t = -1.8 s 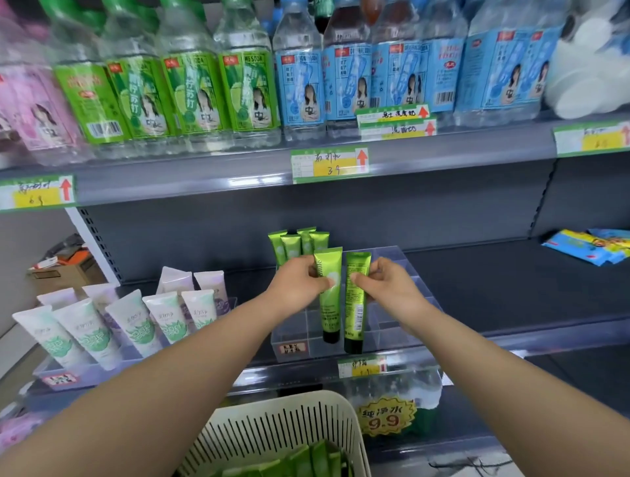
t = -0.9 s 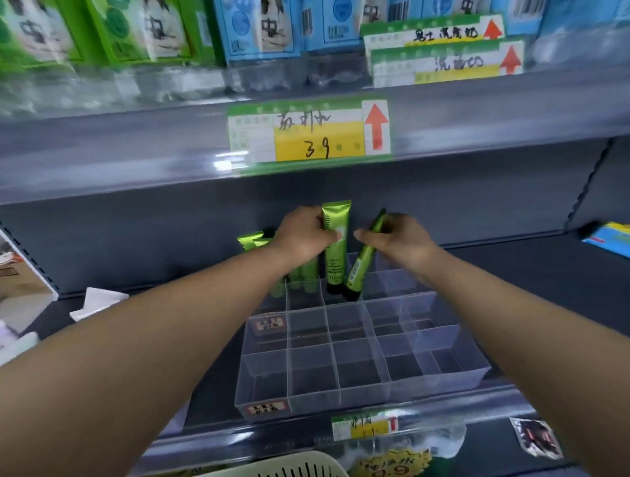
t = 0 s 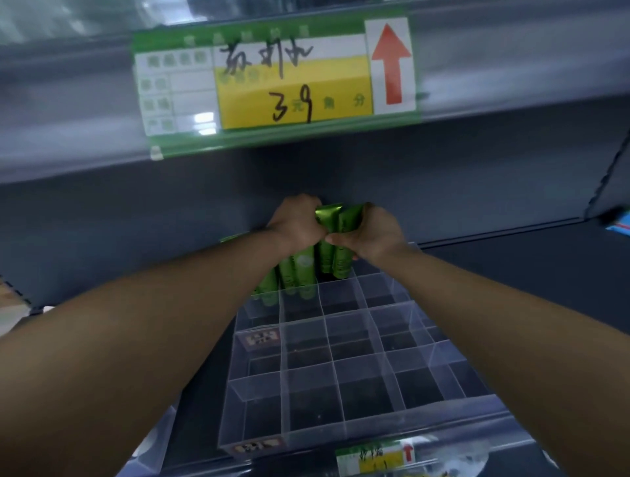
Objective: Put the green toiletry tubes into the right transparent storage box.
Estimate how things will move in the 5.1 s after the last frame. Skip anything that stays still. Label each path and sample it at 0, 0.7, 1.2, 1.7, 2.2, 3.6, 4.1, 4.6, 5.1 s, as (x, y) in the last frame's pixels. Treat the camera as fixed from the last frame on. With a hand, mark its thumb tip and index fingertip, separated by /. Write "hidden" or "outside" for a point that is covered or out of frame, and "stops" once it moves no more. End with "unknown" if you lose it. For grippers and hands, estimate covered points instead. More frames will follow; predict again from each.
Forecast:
green tube with black cap: (328, 239) (325, 257) stops
green tube with black cap: (345, 244) (342, 257) stops
left hand: (326, 231)/(322, 225) (315, 236)/(321, 225) (324, 240)/(320, 209) (293, 314)/(291, 250) outside/(193, 401) outside outside outside outside
right hand: (323, 239)/(342, 225) (319, 251)/(347, 232) (339, 248)/(352, 224) (300, 316)/(305, 247) outside/(239, 385) outside outside outside outside

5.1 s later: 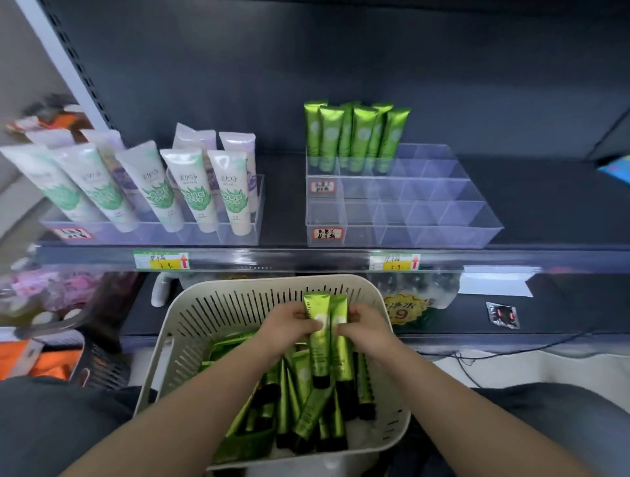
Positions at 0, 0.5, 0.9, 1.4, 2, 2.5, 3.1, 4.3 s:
green tube with black cap: (319, 338) (352, 283) (394, 214) (437, 140) (435, 98) (430, 102) (426, 109) (418, 126)
green tube with black cap: (342, 343) (375, 291) (415, 228) (452, 159) (461, 109) (447, 110) (438, 118) (424, 138)
left hand: (321, 325)/(322, 321) (356, 264)/(361, 256) (397, 196)/(394, 193) (439, 127)/(436, 116) (437, 94)/(430, 74) (428, 96)/(421, 89) (427, 105)/(429, 94) (413, 112)/(422, 99)
right hand: (333, 332)/(331, 320) (375, 269)/(375, 262) (421, 202)/(418, 196) (457, 135)/(456, 129) (463, 96)/(472, 89) (451, 100)/(452, 89) (440, 109)/(442, 101) (439, 122)/(436, 106)

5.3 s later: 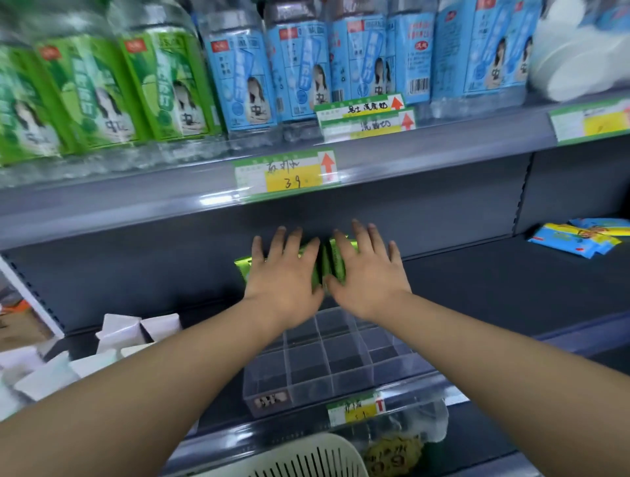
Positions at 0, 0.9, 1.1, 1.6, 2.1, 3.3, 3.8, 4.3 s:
left hand: (325, 280)/(317, 232) outside/(223, 420) outside/(221, 467) outside outside outside outside (297, 460)/(292, 452)
right hand: (328, 271)/(335, 226) outside/(253, 427) outside/(262, 474) outside outside outside outside (327, 460)/(330, 458)

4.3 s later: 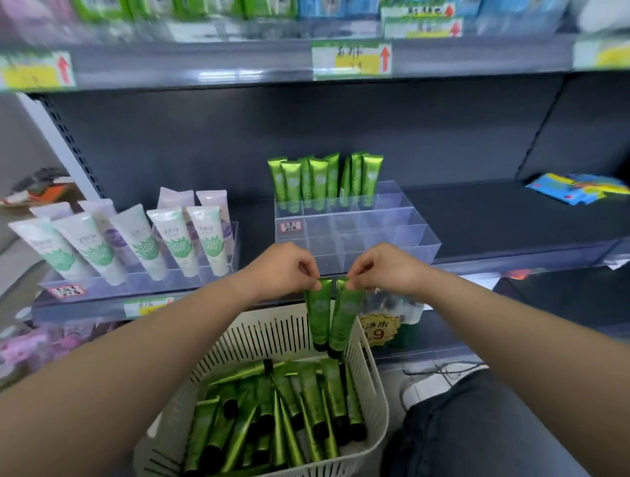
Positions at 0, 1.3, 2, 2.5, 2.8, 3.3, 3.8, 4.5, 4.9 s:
green tube with black cap: (319, 313) (393, 178) (393, 161) (385, 172) stops
green tube with black cap: (345, 317) (415, 179) (414, 154) (401, 170) (397, 180) stops
left hand: (322, 286)/(319, 281) (397, 153)/(396, 151) (397, 138)/(397, 138) (389, 151)/(391, 151) (382, 152)/(387, 152) (375, 157)/(391, 145) (381, 177)/(392, 141) (333, 223)/(333, 167) (293, 284)/(282, 222)
right hand: (344, 287)/(347, 284) (421, 150)/(421, 149) (425, 131)/(422, 130) (409, 149)/(403, 150) (407, 154)/(398, 156) (404, 159)/(401, 147) (385, 172)/(399, 138) (329, 218)/(343, 165) (285, 282)/(297, 223)

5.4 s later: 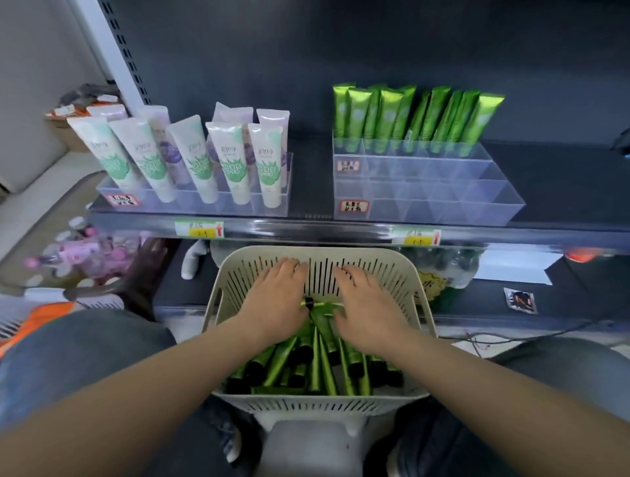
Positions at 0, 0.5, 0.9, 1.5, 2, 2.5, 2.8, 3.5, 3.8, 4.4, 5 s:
green tube with black cap: (315, 362) (315, 362) (315, 362) (315, 362) (315, 362) (315, 357) (314, 350) (330, 303) (344, 268) (362, 194) (362, 134)
green tube with black cap: (350, 342) (350, 342) (350, 342) (353, 351) (356, 357) (355, 368) (356, 364) (360, 303) (370, 274) (391, 208) (386, 146)
left hand: (310, 303)/(308, 255) (296, 330)/(300, 312) (303, 332)/(311, 322) (306, 326)/(320, 329) (316, 330)/(321, 330) (323, 329)/(324, 327) (318, 323)/(320, 323) (335, 271)/(339, 269) (347, 229)/(350, 232) (361, 148)/(365, 156) (359, 91)/(370, 94)
right hand: (331, 306)/(332, 260) (339, 339)/(339, 314) (356, 335)/(356, 324) (344, 331)/(343, 313) (351, 329)/(350, 317) (347, 338)/(342, 327) (347, 336)/(343, 329) (357, 281)/(356, 273) (366, 249)/(362, 242) (391, 171)/(387, 167) (392, 105)/(387, 103)

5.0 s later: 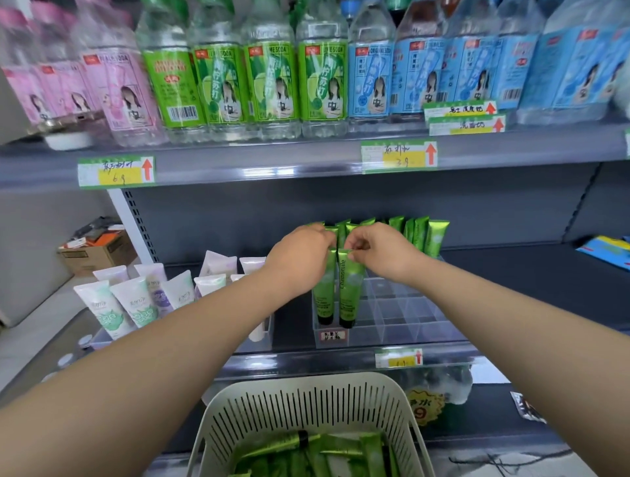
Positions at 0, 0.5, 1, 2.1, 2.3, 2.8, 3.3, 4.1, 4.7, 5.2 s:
green tube with black cap: (325, 285) (324, 255) (320, 252) (319, 263) (319, 263) (318, 258) stops
green tube with black cap: (349, 288) (341, 255) (336, 251) (332, 261) stops
left hand: (320, 247)/(330, 245) (319, 231)/(324, 230) (313, 230)/(318, 232) (307, 244)/(319, 231) (307, 242)/(319, 228) (322, 253)/(324, 221) (321, 288)/(318, 245) (317, 403)/(310, 346) (313, 461)/(313, 411) outside/(307, 469)
right hand: (349, 254)/(344, 254) (344, 227)/(338, 227) (340, 227)/(335, 225) (338, 241)/(332, 234) (335, 239)/(333, 228) (327, 257)/(331, 223) (328, 287)/(333, 243) (322, 412)/(329, 348) outside/(339, 430) outside/(348, 452)

